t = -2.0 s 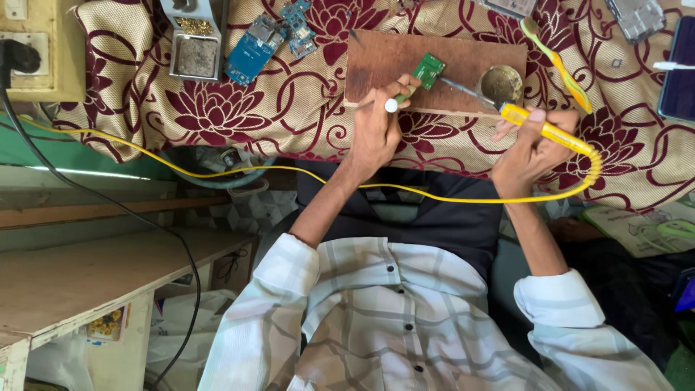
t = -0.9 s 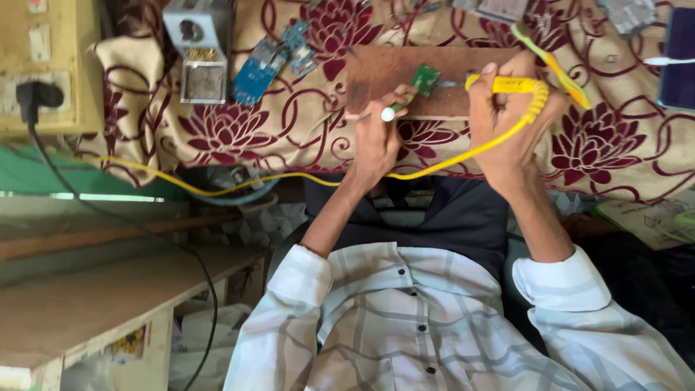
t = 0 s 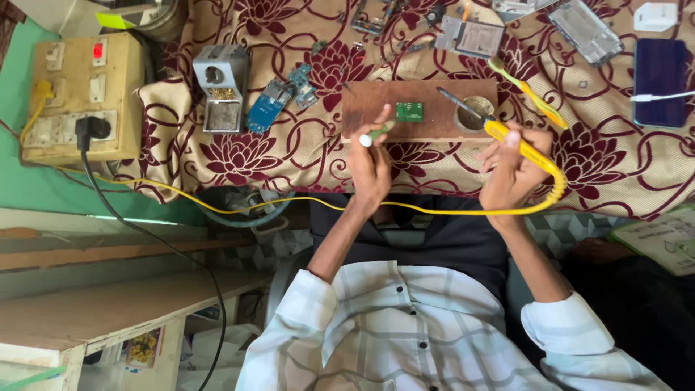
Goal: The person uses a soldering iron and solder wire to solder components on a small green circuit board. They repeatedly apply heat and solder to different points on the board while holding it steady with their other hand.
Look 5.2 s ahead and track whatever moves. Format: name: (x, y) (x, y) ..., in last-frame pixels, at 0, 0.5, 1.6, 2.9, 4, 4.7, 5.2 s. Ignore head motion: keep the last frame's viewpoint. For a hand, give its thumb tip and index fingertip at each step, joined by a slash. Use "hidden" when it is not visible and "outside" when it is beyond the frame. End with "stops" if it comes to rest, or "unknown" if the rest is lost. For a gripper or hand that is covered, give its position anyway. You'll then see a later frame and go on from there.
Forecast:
yellow soldering iron: (505, 135) (577, 167) (549, 132) (496, 145) (483, 153) (482, 154) (476, 155)
green screwdriver with white cap: (374, 135) (362, 108) (377, 120) (370, 104) (367, 124) (363, 125) (369, 128)
left hand: (376, 138)/(380, 128) (365, 109)/(367, 102) (378, 124)/(375, 117) (370, 113)/(372, 102) (365, 127)/(369, 119) (363, 135)/(366, 118) (365, 135)/(369, 123)
right hand: (513, 136)/(511, 132) (605, 168)/(588, 161) (556, 143)/(559, 133) (500, 155)/(507, 134) (495, 160)/(488, 143) (492, 160)/(486, 144) (488, 161)/(482, 146)

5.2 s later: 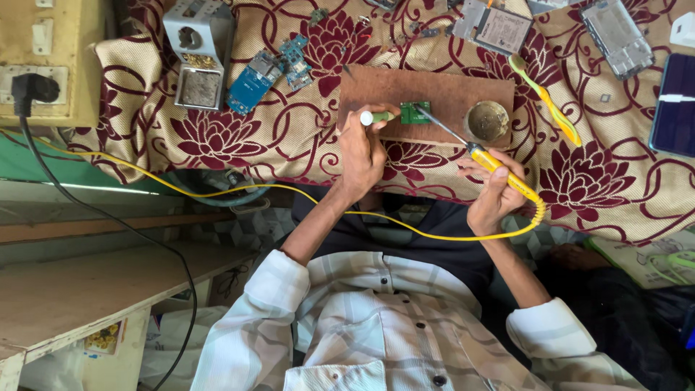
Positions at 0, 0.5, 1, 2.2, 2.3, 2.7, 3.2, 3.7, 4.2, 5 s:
yellow soldering iron: (488, 161) (478, 165) (483, 155) (483, 140) (484, 138) (487, 138) (484, 133) (466, 93) (459, 65) (457, 72)
green screwdriver with white cap: (376, 117) (380, 120) (385, 122) stops
left hand: (370, 125)/(378, 113) (373, 130)/(385, 115) (375, 134)/(389, 117) stops
right hand: (501, 169)/(494, 150) (488, 170)/(484, 155) (494, 155)/(490, 143) (499, 136)/(491, 130) (501, 133)/(490, 130) (506, 132)/(493, 130) (500, 125)/(490, 129) (476, 82)/(473, 97) (465, 55)/(476, 53) (452, 59)/(460, 78)

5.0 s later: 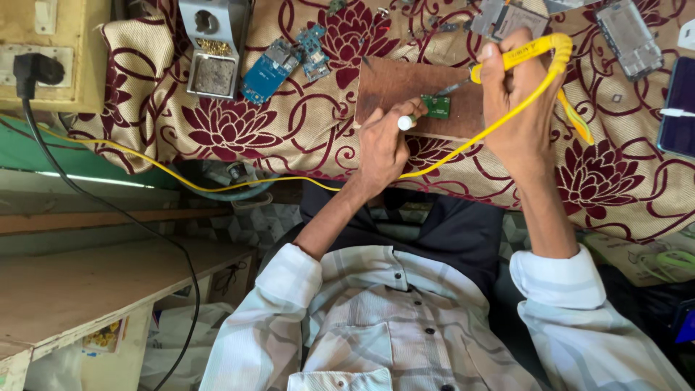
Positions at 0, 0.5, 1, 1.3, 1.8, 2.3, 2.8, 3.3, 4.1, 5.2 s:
yellow soldering iron: (494, 65) (492, 99) (601, 181) (584, 176) (593, 170) (516, 168) (517, 155) (521, 151) (513, 152) (512, 151)
right hand: (490, 51)/(496, 72) (480, 86)/(485, 106) (632, 180)/(609, 180) (609, 168)/(593, 176) (618, 167)/(600, 167) (513, 172)/(523, 161) (523, 157)/(518, 143) (532, 155)/(524, 145) (521, 154)/(515, 141) (518, 155)/(512, 144)

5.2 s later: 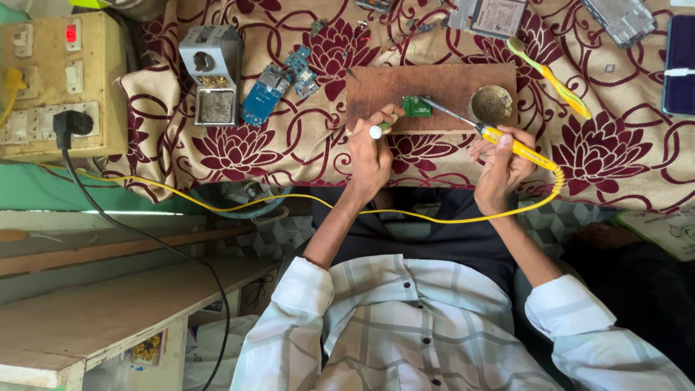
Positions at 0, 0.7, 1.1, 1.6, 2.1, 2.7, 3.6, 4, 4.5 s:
yellow soldering iron: (501, 138) (490, 136) (488, 138) (488, 138) (489, 140) (489, 142) (487, 143) (486, 142) (484, 137)
green screwdriver with white cap: (381, 128) (380, 130) (383, 131) (384, 130) (384, 133) (388, 138) (385, 140) stops
left hand: (379, 135)/(389, 116) (378, 139)/(390, 120) (380, 138)/(393, 120) (380, 140)/(392, 120) (379, 146)/(391, 123) (381, 148)/(392, 127) (381, 147)/(391, 126) (383, 148)/(393, 129) (384, 151)/(394, 131)
right hand: (507, 140)/(500, 130) (493, 136)/(488, 128) (492, 135)/(489, 131) (493, 136)/(486, 132) (496, 135)/(488, 132) (492, 134)/(487, 137) (491, 139)/(485, 138) (488, 140)/(484, 140) (485, 131)/(486, 135)

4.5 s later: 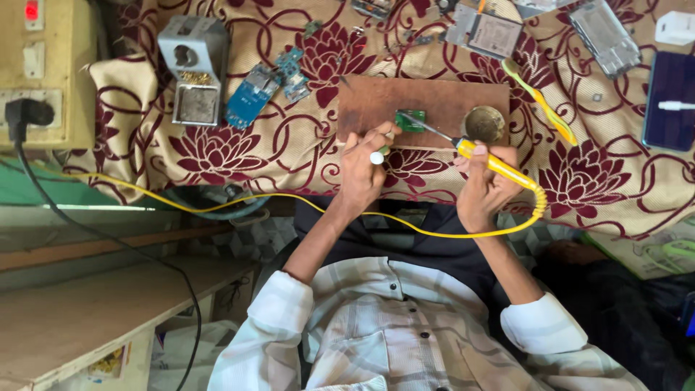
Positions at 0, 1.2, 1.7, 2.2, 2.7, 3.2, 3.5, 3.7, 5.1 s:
yellow soldering iron: (477, 154) (454, 96) (455, 94) (507, 116) (600, 182) (574, 179) (594, 174) (546, 161) (474, 162)
green screwdriver with white cap: (381, 154) (385, 153) (386, 155) (384, 154) (380, 155) (382, 157) (383, 157) (386, 158) (364, 149)
left hand: (376, 161)/(388, 142) (378, 154)/(391, 141) (380, 157)/(392, 141) (378, 158)/(390, 142) (375, 161)/(387, 142) (378, 159)/(388, 144) (379, 159)/(388, 141) (383, 159)/(390, 143) (369, 144)/(372, 137)
right hand: (479, 148)/(479, 152) (442, 86)/(458, 111) (434, 86)/(454, 106) (514, 102)/(508, 115) (628, 181)/(603, 185) (591, 165)/(580, 178) (601, 174)/(602, 171) (550, 168)/(553, 153) (481, 168)/(477, 153)

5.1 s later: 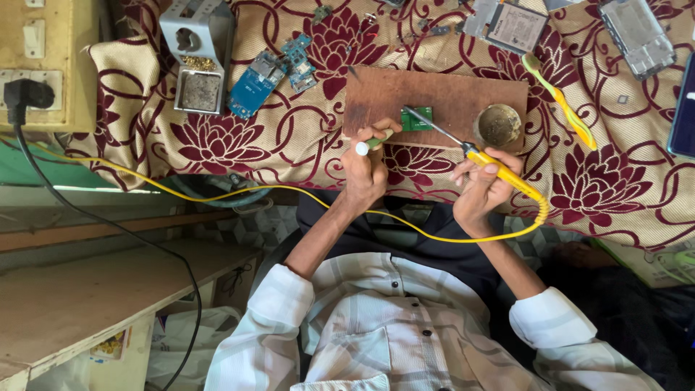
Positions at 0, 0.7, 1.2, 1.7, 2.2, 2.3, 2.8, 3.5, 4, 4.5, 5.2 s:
yellow soldering iron: (485, 162) (487, 162) (490, 161) (510, 170) (552, 181) (551, 181) (541, 193) (522, 192) (507, 187) stops
small green circuit board: (417, 118) (416, 119) (415, 122) (418, 123) (403, 126) (396, 128) (420, 128) stops
green screwdriver with white cap: (371, 143) (375, 145) (372, 145) (364, 130) (382, 134) (356, 144) (366, 118) (369, 131) (383, 89) (363, 117) (370, 120)
left hand: (377, 139)/(380, 132) (376, 142)/(382, 134) (374, 144)/(381, 134) (369, 130)/(374, 121) (377, 148)/(391, 127) (359, 149)/(365, 136) (369, 128)/(370, 114) (370, 140)/(376, 126) (370, 108)/(380, 96) (368, 122)/(369, 111) (369, 128)/(383, 117)
right hand: (493, 168)/(490, 152) (499, 163)/(491, 154) (501, 161)/(494, 148) (523, 178)/(513, 161) (574, 194)/(559, 169) (574, 195)/(559, 170) (561, 209)/(546, 182) (537, 205)/(530, 183) (515, 197)/(509, 177) (518, 192)/(509, 175) (522, 192)/(511, 177)

